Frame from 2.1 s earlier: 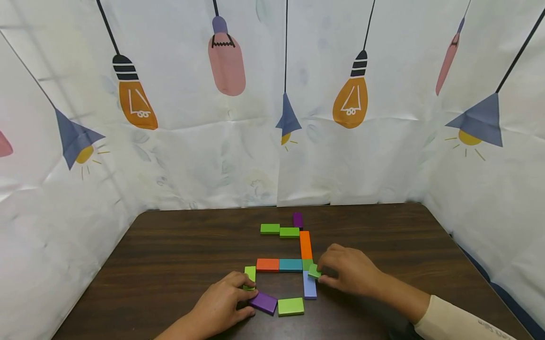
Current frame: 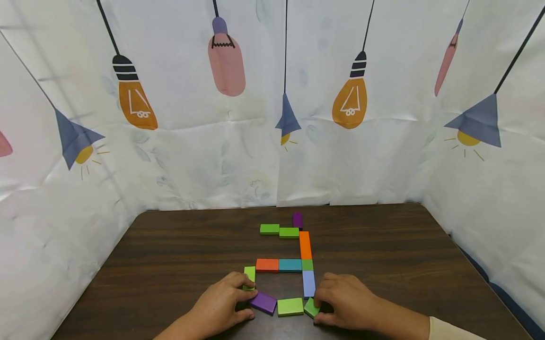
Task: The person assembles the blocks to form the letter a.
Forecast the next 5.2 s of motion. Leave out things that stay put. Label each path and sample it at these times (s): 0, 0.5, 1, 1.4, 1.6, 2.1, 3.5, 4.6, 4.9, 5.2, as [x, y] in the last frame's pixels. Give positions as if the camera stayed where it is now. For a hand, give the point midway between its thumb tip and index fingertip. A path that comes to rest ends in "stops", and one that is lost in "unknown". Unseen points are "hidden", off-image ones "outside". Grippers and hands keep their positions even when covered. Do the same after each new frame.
purple rectangular block: [297, 220] [297, 220] [297, 220] [297, 220] [298, 220] [303, 218] [322, 223] [327, 247] [329, 255] [329, 267]
right hand: [308, 319] [304, 268] [298, 235] [294, 226] [292, 227] [297, 225] [318, 228] [325, 256] [327, 265] [327, 277]

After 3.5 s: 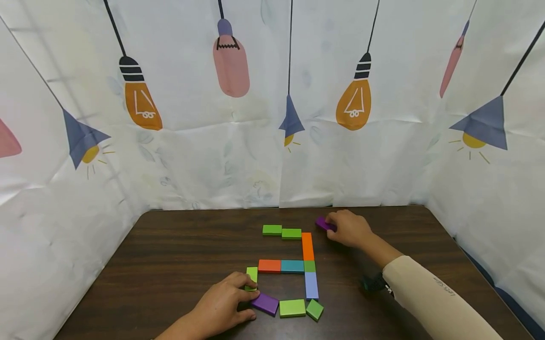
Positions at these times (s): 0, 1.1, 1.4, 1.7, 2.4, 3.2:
purple rectangular block: [325, 225] [330, 248] [332, 257] [332, 268] [332, 298] [333, 321]
right hand: [320, 229] [328, 258] [330, 266] [330, 278] [329, 311] [331, 335]

